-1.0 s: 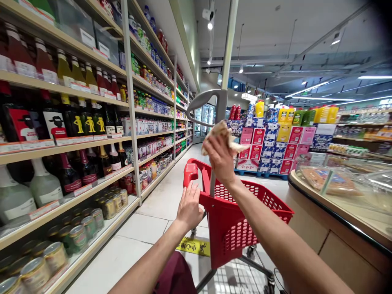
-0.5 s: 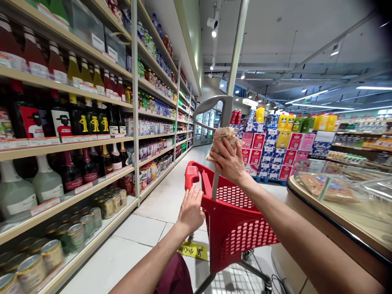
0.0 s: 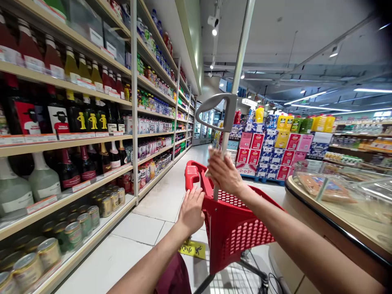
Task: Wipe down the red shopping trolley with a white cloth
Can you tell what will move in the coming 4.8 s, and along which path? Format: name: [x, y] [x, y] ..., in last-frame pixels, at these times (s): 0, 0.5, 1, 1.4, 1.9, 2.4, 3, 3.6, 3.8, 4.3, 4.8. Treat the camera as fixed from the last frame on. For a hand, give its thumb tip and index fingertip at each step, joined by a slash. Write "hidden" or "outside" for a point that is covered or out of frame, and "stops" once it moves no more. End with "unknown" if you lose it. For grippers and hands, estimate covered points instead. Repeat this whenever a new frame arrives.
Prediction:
red shopping trolley: [234, 216] [234, 217] [236, 213] [235, 210] [232, 206] [233, 211] [236, 214] [235, 215] [234, 214] [231, 212] [233, 215]
white cloth: [214, 160] [210, 180] [218, 170] [222, 178] [240, 201] [263, 200] [279, 206] [271, 206] [265, 204] [236, 191] [227, 191]
left hand: [200, 213]/[206, 194] [200, 211]/[206, 192] [207, 215]/[211, 193] [215, 215]/[218, 194] [235, 220]/[229, 195] [232, 203]/[226, 186] [244, 216]/[240, 194] [224, 215]/[228, 193] [233, 202]/[233, 185] [234, 193]/[234, 189] [230, 195]/[230, 189]
right hand: [210, 177]/[206, 167] [213, 193]/[206, 187] [220, 188]/[213, 182] [225, 198]/[218, 195] [244, 197]/[236, 194] [267, 195]/[260, 196] [259, 198]/[256, 194] [254, 201]/[248, 192] [259, 197]/[252, 189] [269, 199]/[265, 189] [268, 207]/[265, 192]

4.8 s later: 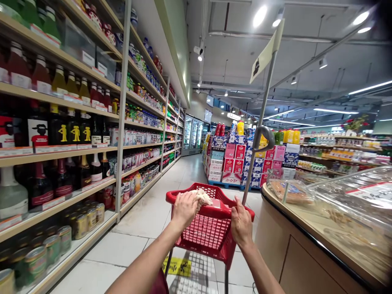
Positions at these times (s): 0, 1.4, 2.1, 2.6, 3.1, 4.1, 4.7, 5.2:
red shopping trolley: [207, 220] [214, 225] [214, 225] [214, 224] [212, 227] stops
white cloth: [202, 198] [200, 199] [196, 199] [203, 201] [213, 203] [215, 205] [200, 200] [217, 206]
left hand: [204, 202]/[205, 196] [196, 203]/[199, 196] [196, 202]/[199, 197] [203, 206]/[206, 200] [213, 210]/[217, 204] [208, 208]/[212, 202] [201, 204]/[205, 199] [219, 219]/[215, 197]
right hand: [234, 210]/[234, 198] [240, 212]/[238, 201] [243, 212]/[240, 203] [243, 212]/[240, 203] [243, 213]/[239, 204] [241, 214]/[236, 206] [242, 215]/[237, 205] [224, 207]/[220, 197]

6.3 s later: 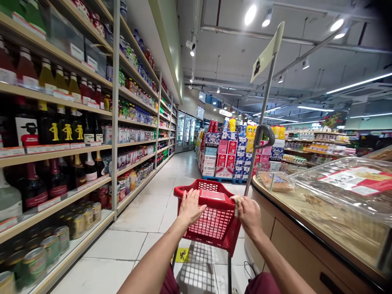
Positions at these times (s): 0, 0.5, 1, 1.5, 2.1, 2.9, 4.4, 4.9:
white cloth: [237, 203] [239, 203] [236, 201] [220, 197] [239, 204] [219, 196] [232, 203] [231, 203]
left hand: [205, 205]/[199, 191] [205, 205]/[200, 191] [206, 205]/[199, 191] [205, 205]/[206, 192] [205, 207]/[205, 192] [203, 208]/[205, 192] [198, 208]/[198, 191] [199, 209]/[198, 191]
right hand: [238, 204]/[236, 198] [233, 205]/[230, 197] [226, 204]/[225, 196] [216, 203]/[214, 195] [232, 203]/[230, 196] [216, 203]/[214, 196] [229, 200]/[225, 193] [229, 199]/[226, 195]

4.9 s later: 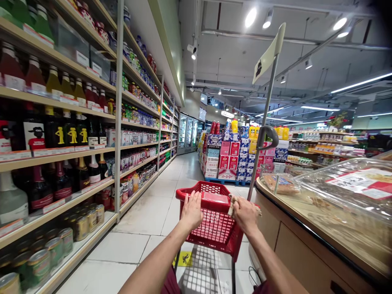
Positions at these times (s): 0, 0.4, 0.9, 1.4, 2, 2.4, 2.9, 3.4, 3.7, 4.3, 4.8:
white cloth: [234, 206] [233, 205] [235, 206] [217, 201] [222, 205] [220, 203] [223, 205] [225, 203] [211, 199] [219, 219] [222, 202]
left hand: [202, 213]/[200, 194] [202, 211]/[200, 194] [201, 211]/[201, 194] [190, 209]/[189, 192] [189, 211]/[190, 193] [189, 212]/[189, 193] [190, 212]/[190, 194] [190, 213]/[189, 193] [190, 213]/[189, 194] [220, 205]/[220, 193] [224, 207]/[222, 195]
right hand: [232, 202]/[229, 198] [230, 202]/[227, 196] [225, 204]/[222, 197] [214, 204]/[212, 196] [219, 205]/[217, 196] [220, 206]/[218, 197] [220, 201]/[219, 195] [221, 199]/[219, 194] [208, 202]/[205, 195] [222, 193]/[222, 183] [237, 193]/[237, 187]

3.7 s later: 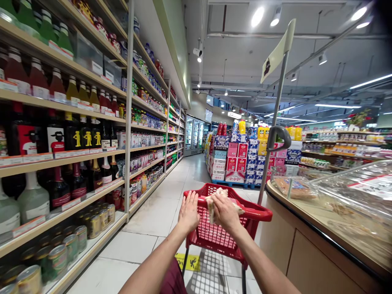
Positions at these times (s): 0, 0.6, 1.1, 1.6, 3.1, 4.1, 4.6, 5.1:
white cloth: [219, 202] [228, 222] [231, 205] [236, 209] [215, 199] [214, 201] [210, 200] [225, 202]
left hand: [198, 215]/[197, 195] [229, 208]/[228, 195] [233, 210]/[231, 198] [232, 205]/[231, 200] [219, 196]/[218, 198] [216, 198]/[217, 197] [208, 196]/[210, 197] [227, 203]/[226, 202]
right hand: [217, 204]/[213, 197] [231, 196]/[231, 185] [247, 196]/[247, 189] [247, 202]/[245, 193] [249, 205]/[248, 196] stops

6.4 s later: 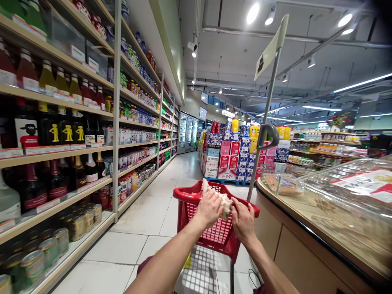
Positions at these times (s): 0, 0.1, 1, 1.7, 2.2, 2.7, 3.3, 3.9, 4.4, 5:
red shopping trolley: [211, 217] [211, 217] [211, 217] [210, 215] [211, 215] [209, 215] [205, 212] [195, 209] [200, 215] [199, 217]
white cloth: [219, 200] [215, 201] [212, 197] [230, 201] [240, 202] [231, 201] [221, 193] [224, 193] [242, 204] [238, 202]
left hand: [220, 203]/[221, 200] [213, 200]/[214, 199] [211, 202]/[213, 193] [200, 201]/[198, 194] [202, 201]/[199, 196] [203, 202]/[199, 196] [210, 206]/[209, 198] [210, 214]/[210, 200] [199, 219]/[203, 204] [208, 227]/[212, 208]
right hand: [234, 209]/[231, 199] [235, 208]/[232, 199] [221, 203]/[217, 191] [233, 205]/[231, 199] [241, 204]/[240, 200] [236, 202]/[234, 199] [228, 201]/[225, 196] [230, 197]/[226, 194] [246, 204]/[241, 198] [241, 208]/[237, 202]

